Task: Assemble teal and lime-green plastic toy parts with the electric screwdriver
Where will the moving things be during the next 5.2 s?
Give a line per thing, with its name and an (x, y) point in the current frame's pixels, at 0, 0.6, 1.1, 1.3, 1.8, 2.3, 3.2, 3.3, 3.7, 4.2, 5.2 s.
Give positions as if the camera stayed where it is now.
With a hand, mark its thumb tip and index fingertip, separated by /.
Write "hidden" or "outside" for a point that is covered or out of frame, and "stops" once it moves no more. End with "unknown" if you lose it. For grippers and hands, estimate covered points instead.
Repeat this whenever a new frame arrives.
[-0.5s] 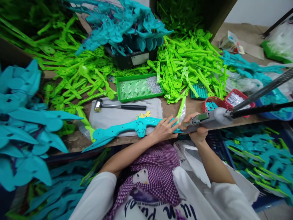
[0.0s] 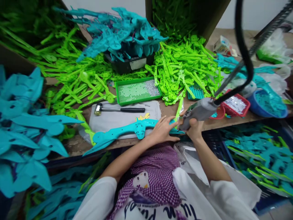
grey electric screwdriver: (199, 112) (162, 72) (156, 73) (144, 68) (106, 42) stops
teal and lime-green toy bow: (140, 128) (139, 126) (140, 127) (139, 129) (137, 129) (137, 126) (147, 125) (143, 126) (149, 129) (149, 130) (155, 129)
left hand: (180, 139)/(182, 122) (162, 87)/(158, 77) (157, 90)/(154, 80) (149, 94)/(135, 77) (169, 134)/(168, 134) (172, 128)/(169, 127) (97, 144)/(91, 140) (96, 142)/(90, 136) (92, 143)/(85, 139) (101, 145)/(99, 136) (101, 140)/(107, 140)
right hand: (189, 119)/(180, 116) (185, 131)/(185, 138) (181, 132)/(183, 140) (185, 130)/(184, 137) (180, 110)/(182, 110) (191, 110)/(192, 112) (189, 105)/(192, 104) (186, 108)/(189, 108) (186, 109)/(190, 110) (166, 139)/(162, 134) (126, 149)/(126, 152)

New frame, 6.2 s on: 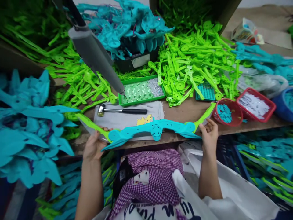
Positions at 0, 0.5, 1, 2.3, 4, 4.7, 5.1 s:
teal and lime-green toy bow: (157, 128) (154, 121) (158, 122) (199, 68) hidden (138, 92) (161, 125)
left hand: (99, 129)/(102, 129) (102, 123)/(103, 121) (101, 130)/(90, 125) (66, 123)/(93, 116) unknown
right hand: (200, 124)/(207, 119) (202, 117)/(210, 113) (217, 116)/(224, 115) (228, 45)/(222, 49) unknown

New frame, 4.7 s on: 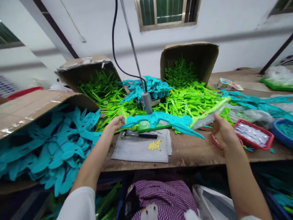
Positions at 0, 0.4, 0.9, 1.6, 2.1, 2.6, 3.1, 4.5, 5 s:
teal and lime-green toy bow: (154, 119) (168, 142) (164, 138) (168, 131) (167, 131) (167, 133) (167, 129) (168, 132) (159, 138)
left hand: (126, 115)/(126, 115) (121, 138)/(118, 136) (124, 150)/(125, 149) (132, 146)/(131, 147) (133, 146)/(132, 147) (133, 147)/(131, 148) (133, 147)/(132, 148) (135, 149)/(133, 150) (129, 159)/(128, 158)
right hand: (214, 113)/(206, 114) (222, 137)/(221, 138) (197, 123)/(197, 120) (243, 134)/(244, 134) (251, 129)/(248, 129) unknown

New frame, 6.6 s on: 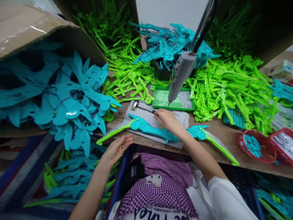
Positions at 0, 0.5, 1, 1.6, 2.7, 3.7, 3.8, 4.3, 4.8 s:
teal and lime-green toy bow: (168, 133) (168, 133) (170, 130) (169, 132) (177, 130) (174, 133) stops
small black-handled hammer: (152, 111) (155, 113) (216, 167) (214, 164) hidden (160, 140) (161, 140) (160, 139) (148, 117)
left hand: (127, 139)/(130, 137) (158, 153)/(164, 150) (192, 142)/(196, 130) (191, 140)/(196, 132) (199, 141)/(204, 132) (123, 138)/(124, 133) stops
right hand: (156, 117)/(156, 117) (151, 114)/(149, 111) (213, 160)/(216, 151) (212, 157)/(211, 146) unknown

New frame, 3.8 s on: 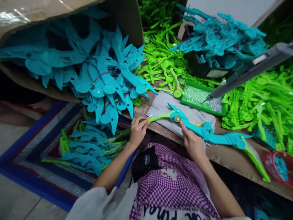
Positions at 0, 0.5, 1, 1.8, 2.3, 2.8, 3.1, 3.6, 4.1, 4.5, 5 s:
teal and lime-green toy bow: (207, 132) (208, 132) (208, 131) (218, 128) (218, 128) (208, 126) (212, 123) (232, 123) (253, 120) (249, 114) (248, 117)
small black-handled hammer: (188, 134) (189, 133) (182, 108) (171, 93) stops
left hand: (149, 122)/(150, 117) (149, 122)/(149, 118) (149, 123)/(148, 117) (142, 122)/(140, 120) (134, 114)/(131, 115) (174, 124)/(167, 120) (200, 127)/(195, 121) (220, 120)/(205, 126) (203, 118)/(207, 102) (190, 108)/(194, 100) (186, 115)/(189, 100)
right hand: (185, 133)/(182, 122) (177, 128)/(172, 117) (173, 107)/(169, 96) (211, 126)/(208, 113) (203, 137)/(199, 122) (222, 130)/(218, 124) (229, 127)/(227, 119) (288, 144)/outside outside (281, 133)/outside (252, 124)/(249, 116)

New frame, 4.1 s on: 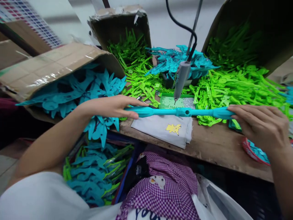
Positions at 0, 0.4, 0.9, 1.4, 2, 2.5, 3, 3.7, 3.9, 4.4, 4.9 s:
teal and lime-green toy bow: (184, 112) (180, 108) (177, 111) (170, 117) (100, 171) (89, 172) (87, 167) hidden hidden hidden hidden
left hand: (142, 116)/(151, 107) (140, 112)/(145, 107) (135, 117)/(137, 107) (111, 126)/(104, 116) (83, 166)/(92, 159) (88, 174)/(99, 170) (109, 167)/(107, 169) (113, 140)/(103, 139) (123, 110)/(120, 105) (179, 71)/(170, 63) (173, 68)/(165, 61)
right hand: (229, 117)/(227, 108) (206, 117)/(206, 103) (183, 115)/(177, 109) (179, 126)/(174, 122) (119, 200)/(105, 199) (124, 161)/(133, 163) (113, 170)/(117, 164) (143, 159)/(140, 160) (148, 154)/(144, 155) (167, 147)/(162, 148) (187, 134)/(182, 134)

